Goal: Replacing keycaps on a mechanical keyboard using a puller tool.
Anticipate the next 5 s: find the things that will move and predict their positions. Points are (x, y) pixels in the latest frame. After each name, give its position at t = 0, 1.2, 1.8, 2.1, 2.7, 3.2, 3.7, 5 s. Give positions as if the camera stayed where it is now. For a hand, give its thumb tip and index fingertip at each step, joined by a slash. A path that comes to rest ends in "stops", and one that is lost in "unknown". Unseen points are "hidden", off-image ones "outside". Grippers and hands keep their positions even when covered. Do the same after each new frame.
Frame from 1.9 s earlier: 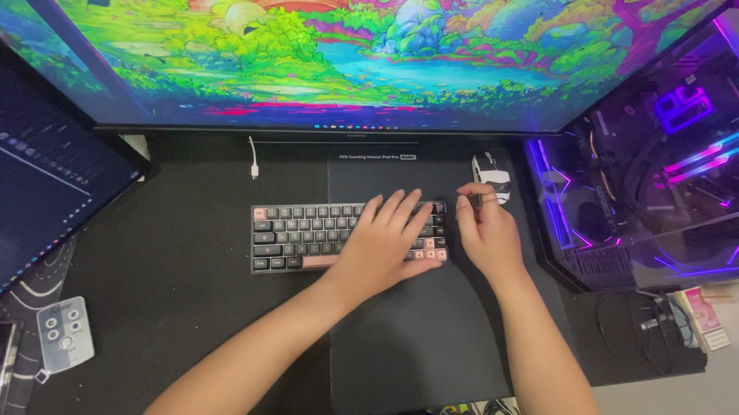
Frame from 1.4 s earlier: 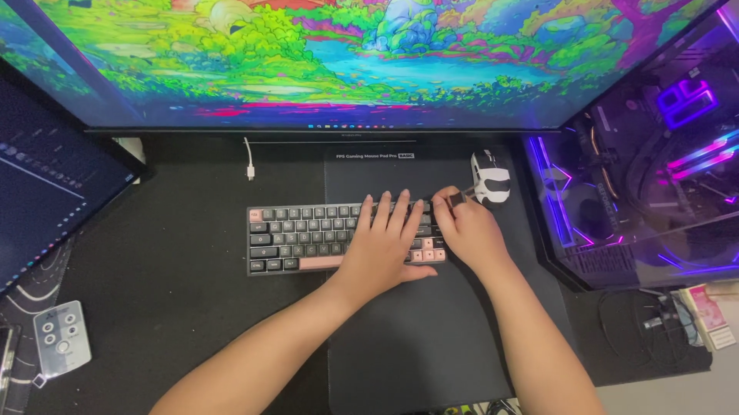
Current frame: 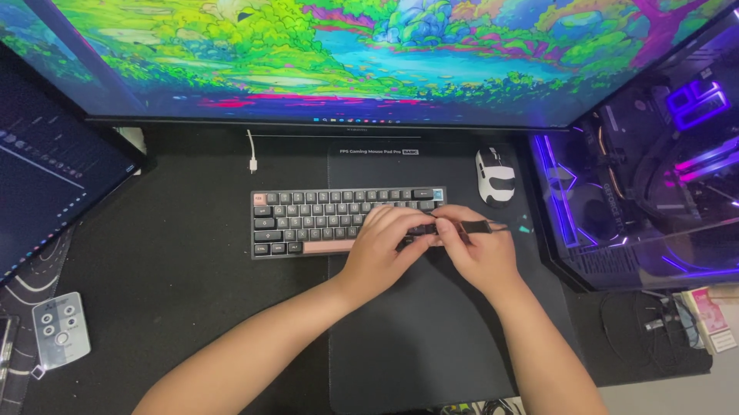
wire keycap puller: (475, 227) (499, 201) (503, 192) (479, 203) (436, 201) (427, 164) (448, 195) (472, 245)
black keycap: (425, 229) (445, 264) stops
dark grey keycap: (406, 195) (406, 195) hidden hidden hidden hidden (412, 212) (433, 264)
left hand: (433, 239)/(433, 219) (443, 279)/(442, 259) (406, 265)/(410, 184) (408, 269)/(408, 180) (399, 213)/(400, 191) (402, 208)/(403, 190) (414, 218)/(417, 200) (429, 275)/(424, 262)
right hand: (440, 220)/(435, 216) (474, 191)/(460, 199) (495, 179)/(468, 185) (460, 194)/(452, 221) (413, 198)/(417, 196) (404, 174)/(416, 196) (426, 191)/(419, 198) (458, 259)/(461, 269)

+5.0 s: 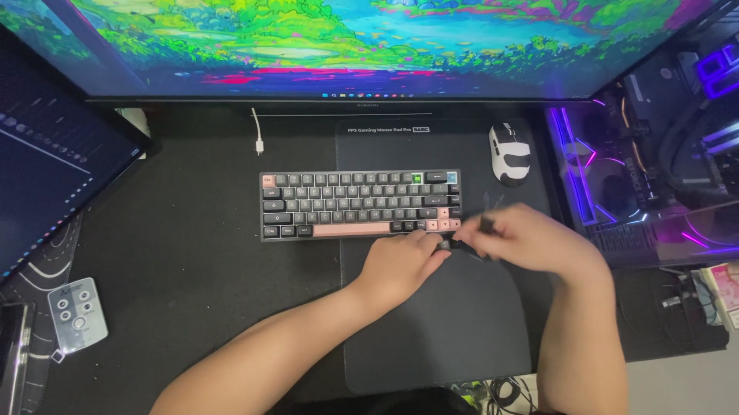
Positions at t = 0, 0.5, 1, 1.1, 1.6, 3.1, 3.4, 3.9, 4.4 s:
wire keycap puller: (486, 225) (478, 239) (495, 233) (489, 236) (488, 233) (442, 162) (425, 164) (436, 176) (455, 208)
dark grey keycap: (406, 178) (406, 178) (406, 178) (406, 178) (406, 178) (406, 178) (404, 187) (400, 205) (415, 220)
left hand: (441, 256)/(435, 243) (441, 255)/(437, 242) (447, 256)/(432, 250) (443, 254)/(439, 240) (443, 255)/(437, 241) (386, 215)/(387, 197) (384, 210)/(385, 193) (398, 221)/(395, 193) (410, 234)/(414, 220)
right hand: (472, 239)/(475, 249) (468, 253)/(481, 263) (485, 250)/(465, 246) (476, 252)/(470, 243) (479, 250)/(469, 241) (417, 160)/(414, 182) (404, 167)/(413, 180) (408, 174)/(411, 211) (426, 200)/(422, 222)

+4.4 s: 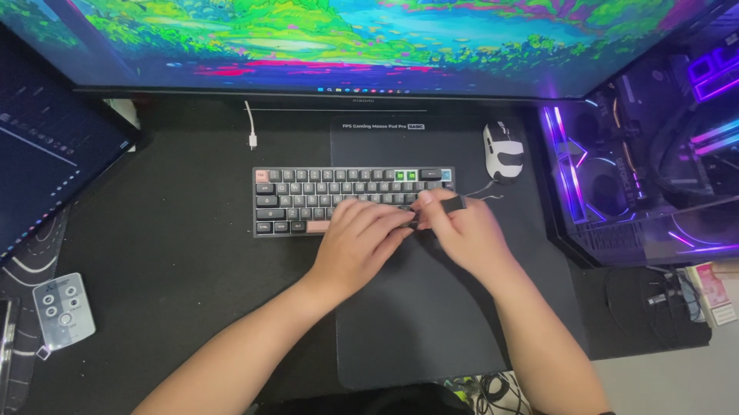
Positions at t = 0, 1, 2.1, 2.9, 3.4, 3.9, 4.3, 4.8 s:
wire keycap puller: (451, 204) (483, 192) (453, 188) (406, 144) (427, 182) (452, 211) (489, 193) (486, 198)
dark grey keycap: (411, 216) (430, 243) stops
dark grey keycap: (389, 174) (389, 174) (389, 174) (389, 192) (389, 205) (406, 222) (419, 245) (420, 245)
left hand: (407, 229)/(411, 215) (426, 255)/(426, 241) (399, 232)/(400, 221) (370, 197)/(372, 180) (395, 219)/(393, 188) (404, 231)/(409, 214) (419, 254)/(420, 239) (416, 257)/(410, 239)
right hand: (423, 196)/(419, 217) (453, 179)/(450, 200) (421, 181)/(416, 180) (384, 151)/(392, 172) (397, 173)/(401, 210) (417, 201)/(411, 205) (453, 175)/(445, 181) (448, 181)/(442, 186)

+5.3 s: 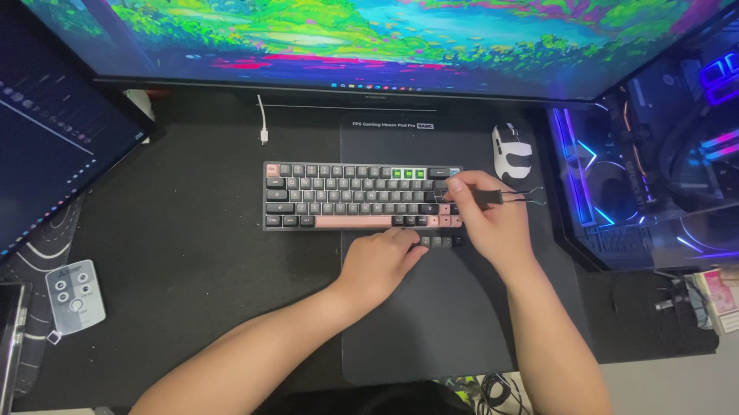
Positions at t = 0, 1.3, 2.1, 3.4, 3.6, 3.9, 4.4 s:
wire keycap puller: (488, 197) (398, 158) (430, 194) (497, 189) (490, 192) (487, 192) (467, 198)
dark grey keycap: (386, 172) hidden (391, 209) (415, 246) stops
left hand: (419, 250)/(415, 241) (364, 200)/(363, 187) (394, 224)/(392, 199) (408, 256)/(409, 244) (410, 255)/(407, 238) (410, 252)/(404, 239) (410, 251)/(405, 243)
right hand: (453, 177)/(447, 186) (380, 161)/(387, 170) (403, 183)/(402, 212) (475, 170)/(462, 173) (465, 173)/(456, 178) (464, 175)/(452, 180) (452, 180)/(435, 190)

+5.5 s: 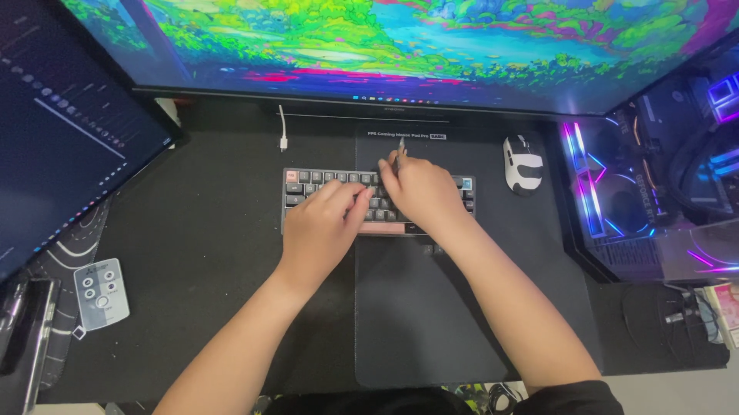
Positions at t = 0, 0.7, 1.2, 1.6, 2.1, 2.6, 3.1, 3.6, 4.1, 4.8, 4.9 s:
wire keycap puller: (397, 159) (450, 208) (463, 234) (513, 212) (506, 212) (504, 208) (429, 182) (387, 158) (423, 163) (455, 217) (452, 215)
dark grey keycap: hidden (407, 221) (421, 233) (418, 250) stops
dark grey keycap: (379, 178) (379, 178) (379, 178) (379, 178) (379, 178) (379, 178) (379, 178) (379, 189) (378, 202) (412, 220) (410, 220)
left hand: (366, 196)/(364, 193) (402, 232)/(410, 214) (413, 240)/(415, 229) (411, 261)/(412, 249) (410, 257)/(405, 246) (413, 258)/(405, 250) (321, 164)/(315, 159) (338, 176)/(336, 166) (387, 215)/(385, 188) (404, 231)/(411, 215) (406, 232)/(412, 214)
right hand: (385, 165)/(394, 178) (421, 196)/(417, 226) (436, 221)/(426, 217) (489, 191)/(473, 187) (483, 186)/(467, 181) (471, 191)/(467, 195) (403, 174)/(398, 177) (369, 157)/(378, 177) (385, 165)/(385, 200) (427, 206)/(413, 205) (424, 206)/(415, 209)

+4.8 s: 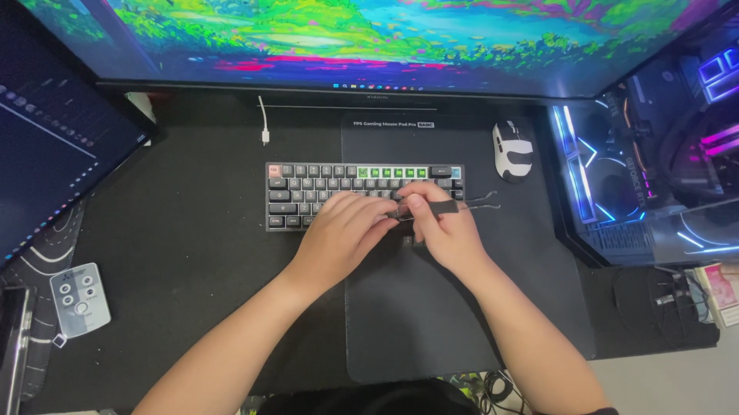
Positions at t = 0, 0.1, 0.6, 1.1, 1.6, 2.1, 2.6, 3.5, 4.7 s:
wire keycap puller: (443, 207) (441, 205) (455, 196) (463, 203) (470, 203) (414, 179) (367, 158) (446, 227) (492, 217)
dark grey keycap: (400, 212) (398, 212) (398, 222) (398, 231) (398, 240) (393, 243) stops
dark grey keycap: (351, 171) (351, 171) (351, 171) (351, 171) (351, 171) (351, 171) (366, 190) (395, 230) (387, 244)
left hand: (392, 224)/(398, 207) (393, 225)/(399, 207) (397, 244)/(403, 229) (394, 252)/(391, 236) (397, 248)/(390, 234) (330, 185)/(321, 177) (330, 185)/(325, 171) (397, 242)/(401, 220) (382, 256)/(384, 243)
right hand: (415, 198)/(401, 197) (411, 197)/(402, 201) (426, 182)/(416, 191) (430, 183)/(419, 194) (441, 181)/(428, 185) (390, 176)/(381, 172) (345, 164)/(352, 171) (416, 211)/(403, 223) (465, 189)/(448, 189)

